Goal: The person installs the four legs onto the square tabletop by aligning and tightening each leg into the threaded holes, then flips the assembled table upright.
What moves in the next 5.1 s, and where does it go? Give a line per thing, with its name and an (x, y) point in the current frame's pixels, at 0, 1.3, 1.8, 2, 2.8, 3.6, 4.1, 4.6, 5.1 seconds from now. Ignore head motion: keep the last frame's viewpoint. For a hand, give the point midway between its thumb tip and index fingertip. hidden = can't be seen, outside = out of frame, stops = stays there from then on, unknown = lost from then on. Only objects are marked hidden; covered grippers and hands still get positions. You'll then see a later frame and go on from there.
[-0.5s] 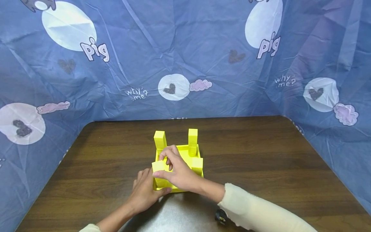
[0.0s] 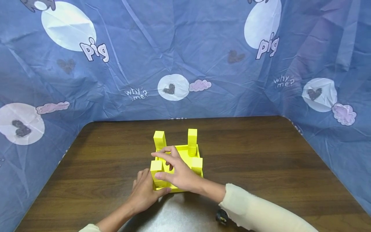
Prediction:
left hand: (166, 178) (165, 176) (167, 179) (166, 178) (167, 179) (158, 172) (150, 164) (152, 160) (156, 171)
right hand: (153, 162) (152, 164) (150, 164) (150, 164) (152, 163) (171, 143) (203, 139) (200, 156) (198, 166)

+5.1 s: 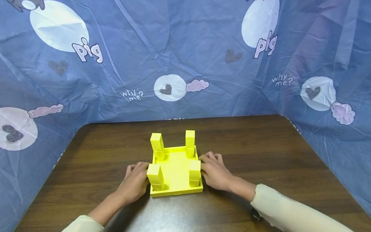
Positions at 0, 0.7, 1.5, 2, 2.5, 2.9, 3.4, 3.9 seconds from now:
yellow square tabletop with attached legs: (176, 170) (176, 172) (180, 172) (184, 173) (188, 171) (190, 165) (192, 162) (193, 159)
yellow rectangular table leg: (155, 177) (156, 178) (159, 172) (159, 164) (163, 148) (165, 133) (168, 162) (172, 194)
left hand: (153, 174) (146, 171) (153, 170) (153, 171) (156, 167) (159, 169) (162, 157) (162, 156)
right hand: (196, 168) (202, 164) (203, 163) (209, 166) (218, 166) (213, 165) (215, 155) (215, 155)

